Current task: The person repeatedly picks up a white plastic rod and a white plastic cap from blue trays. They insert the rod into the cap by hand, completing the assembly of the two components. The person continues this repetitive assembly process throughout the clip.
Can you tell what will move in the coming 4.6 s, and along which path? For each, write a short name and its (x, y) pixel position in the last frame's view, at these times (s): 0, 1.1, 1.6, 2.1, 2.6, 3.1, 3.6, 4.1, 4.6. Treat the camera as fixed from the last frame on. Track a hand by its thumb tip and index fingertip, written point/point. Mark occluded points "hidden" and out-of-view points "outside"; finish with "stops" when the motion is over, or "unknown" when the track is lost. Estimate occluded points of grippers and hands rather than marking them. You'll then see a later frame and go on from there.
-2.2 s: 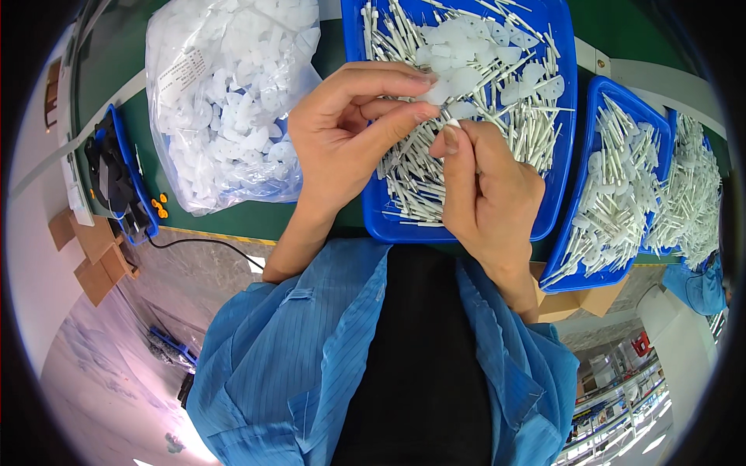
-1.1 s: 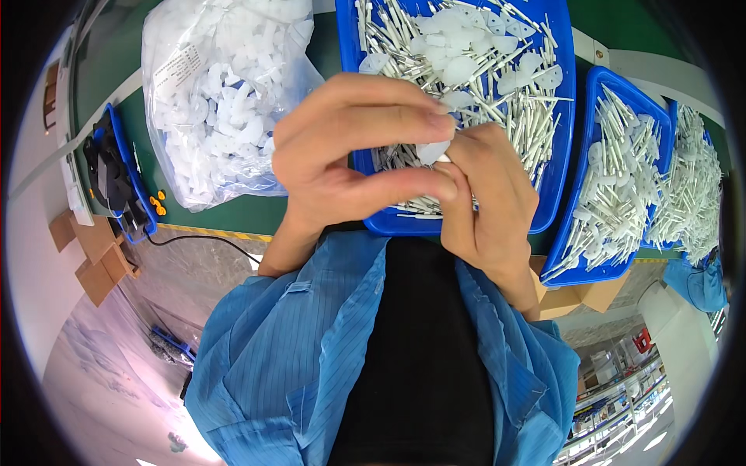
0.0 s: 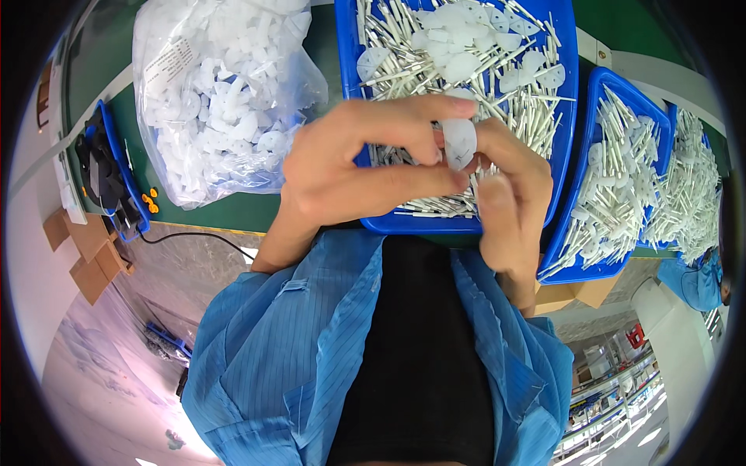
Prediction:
white plastic half-round cap: (459, 142) (426, 82) (419, 106) (436, 135) (444, 122) (450, 157) (394, 94) (424, 83) (432, 85)
white rod with metal tip: hidden (417, 139) (427, 163) hidden hidden hidden (392, 169) (407, 145) (419, 155)
white rod with metal tip: hidden (451, 113) (443, 117) (448, 150) (434, 155) (419, 160) (404, 166) (420, 143) (436, 151)
left hand: (449, 179)/(448, 167) (393, 88)/(400, 64) (416, 127)/(409, 90) (430, 160)/(416, 117) (431, 168)/(436, 130) (438, 182)/(429, 160) (358, 117)/(357, 73) (396, 90)/(396, 62) (410, 97)/(406, 69)
right hand: (458, 171)/(453, 144) (443, 126)/(442, 120) (438, 133)/(437, 127) (414, 149)/(437, 133) (436, 153)/(438, 131) (440, 190)/(442, 163) (447, 142)/(445, 123) (429, 139)/(441, 111) (437, 131)/(449, 133)

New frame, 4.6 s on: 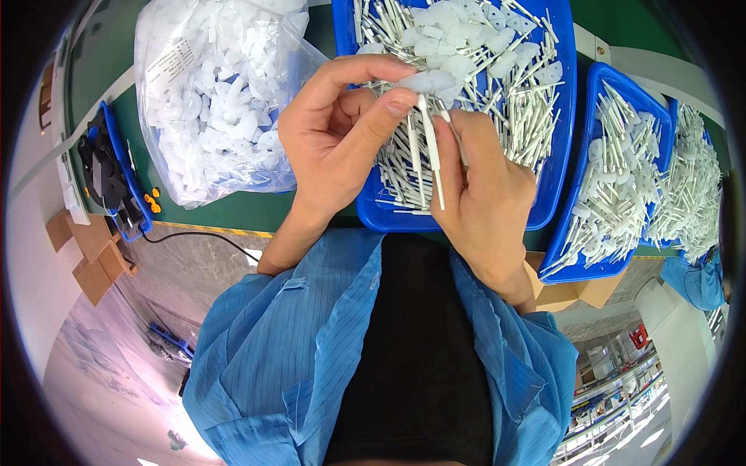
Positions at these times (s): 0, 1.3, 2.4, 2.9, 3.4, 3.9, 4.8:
white plastic half-round cap: (427, 82) (442, 112) (424, 84) (427, 85) (436, 94) (439, 101) (430, 146)
white rod with metal tip: (415, 151) hidden (397, 142) (401, 141) (418, 148) (424, 150) hidden
white rod with metal tip: (432, 147) (428, 155) (407, 136) (412, 136) (429, 146) (438, 148) hidden
white rod with metal tip: (446, 118) (490, 158) (480, 126) (453, 123) (482, 158) (456, 116) (455, 156)
left hand: (405, 94)/(401, 66) (418, 116)/(422, 96) (397, 92)/(400, 65) (398, 94)/(399, 69) (413, 105)/(410, 84) (416, 121)/(412, 93) (438, 170)/(440, 126)
right hand: (434, 127)/(446, 129) (469, 137)/(461, 161) (464, 132)/(483, 124) (445, 136)/(452, 134) (451, 133)/(466, 137) (438, 134)/(454, 130) (428, 154)/(443, 135)

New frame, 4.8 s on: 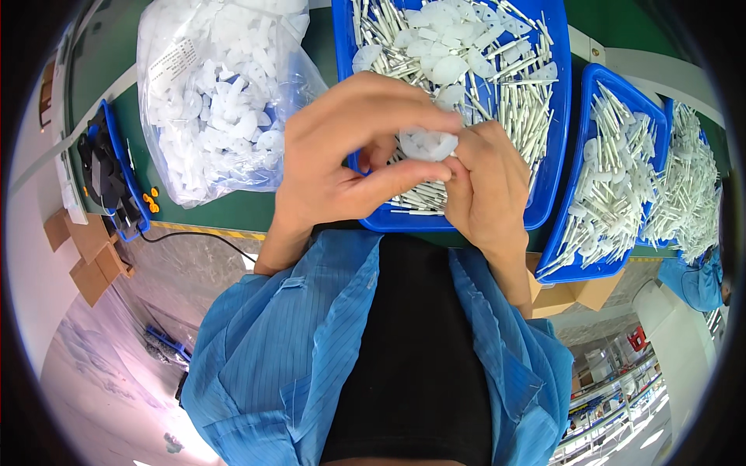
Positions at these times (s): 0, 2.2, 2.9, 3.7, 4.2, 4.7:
white plastic half-round cap: hidden (445, 94) (414, 77) (430, 132) (431, 139) (431, 124)
white rod with metal tip: hidden (457, 116) (431, 113) (442, 147) (439, 155) hidden
left hand: (435, 169)/(437, 124) (427, 103)/(432, 71) (397, 98)/(392, 78) (413, 138)/(408, 118) (437, 178)/(419, 112) (431, 170)/(427, 128)
right hand: (425, 153)/(440, 134) (442, 142)/(461, 111) (423, 134)/(431, 126) (429, 159)/(433, 155) (426, 161)/(427, 140) (427, 167)/(429, 140)

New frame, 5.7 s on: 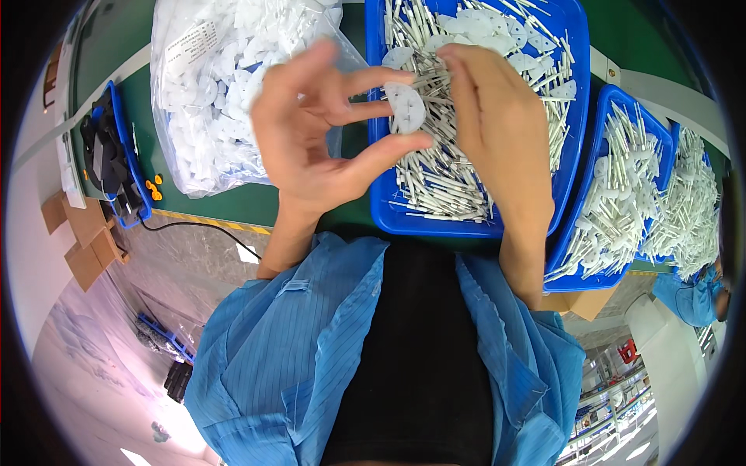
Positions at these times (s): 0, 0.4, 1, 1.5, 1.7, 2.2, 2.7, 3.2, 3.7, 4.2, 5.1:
white plastic half-round cap: (406, 108) (429, 91) (442, 91) (445, 107) (449, 108) (452, 134) (467, 170) (472, 138) (421, 84) (432, 84) (445, 104)
white rod with metal tip: hidden (405, 143) (427, 145) (445, 166) (440, 165) (442, 195) (432, 179) (422, 164) (412, 150) (418, 147) (421, 152)
white rod with metal tip: hidden (473, 131) (459, 122) (470, 136) (470, 140) (464, 147) (451, 146) (438, 145) (424, 144) (431, 140) (438, 147)
left hand: (415, 140)/(348, 45) (398, 74)/(422, 67) (411, 88)/(418, 71) (433, 128)/(429, 92) (434, 132)/(428, 96) (436, 160)/(427, 120) (456, 190)/(452, 139) (440, 166)/(452, 156) (396, 94)/(402, 63) (406, 94)/(412, 69) (422, 114)/(429, 85)
right hand: (451, 79)/(446, 73) (476, 140)/(484, 122) (448, 139)/(457, 127) (456, 147)/(458, 141) (455, 150)/(460, 142) (450, 169)/(444, 161) (436, 175)/(455, 154) (452, 158)/(457, 157) (470, 127)/(472, 113) (457, 132)/(465, 127) (450, 138)/(461, 133)

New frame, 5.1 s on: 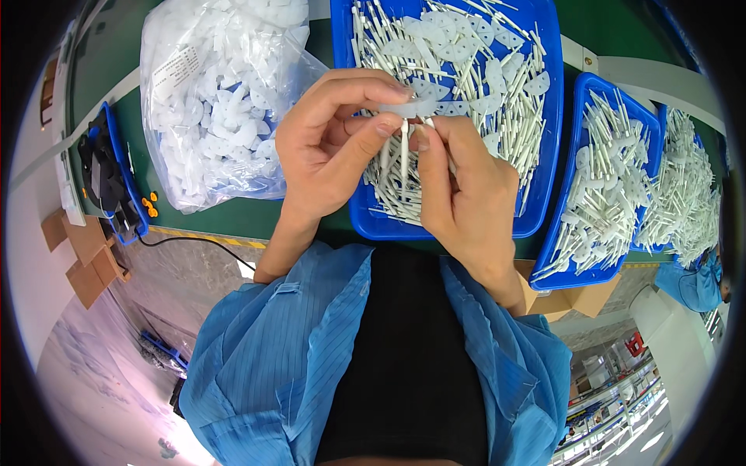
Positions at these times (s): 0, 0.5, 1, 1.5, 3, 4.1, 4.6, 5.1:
white plastic half-round cap: (408, 108) (409, 126) (421, 149) (415, 148) (420, 147) (415, 135) (671, 212) hidden
white plastic half-round cap: (372, 89) (372, 89) (372, 89) (372, 89) (372, 89) (372, 89) (372, 89) (358, 71)
white rod with metal tip: (388, 157) (399, 181) hidden hidden hidden hidden hidden hidden
white rod with metal tip: (404, 151) (405, 184) hidden hidden hidden hidden hidden hidden
white rod with metal tip: (429, 123) (427, 135) (442, 154) hidden hidden hidden hidden hidden
left hand: (388, 121)/(391, 92) (397, 144)/(390, 113) (426, 176)/(407, 123) (418, 172)/(407, 136) (423, 169)/(417, 137) (425, 156)/(417, 142) (385, 98)/(390, 70) (360, 85)/(353, 49)
right hand: (417, 141)/(428, 136) (416, 157)/(413, 154) (415, 161)/(424, 145) (432, 163)/(429, 138) (425, 173)/(430, 138) (436, 149)/(425, 132) (672, 228)/(675, 209) (431, 120)/(431, 103)

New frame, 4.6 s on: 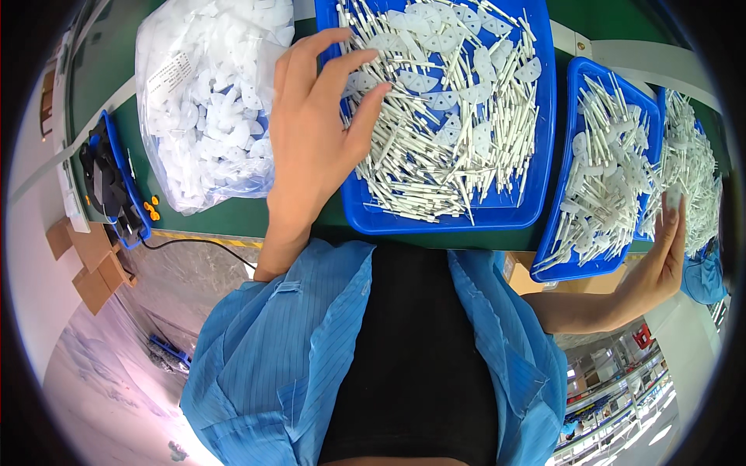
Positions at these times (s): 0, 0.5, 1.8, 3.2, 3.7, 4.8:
white plastic half-round cap: (359, 84) (341, 64) (398, 85) (428, 129) (407, 129) (361, 120)
white rod with metal tip: hidden hidden (435, 126) (434, 151) hidden (392, 163)
left hand: (374, 91)/(376, 62) (345, 79)/(337, 44) (382, 104)/(381, 79) (401, 144)/(382, 109) (416, 165)/(407, 145) (395, 162)/(337, 119)
right hand: (675, 215)/(678, 196) (421, 111)/(420, 94) (417, 131)/(427, 121) (398, 163)/(409, 146) (410, 168)/(415, 142) (453, 114)/(460, 96)

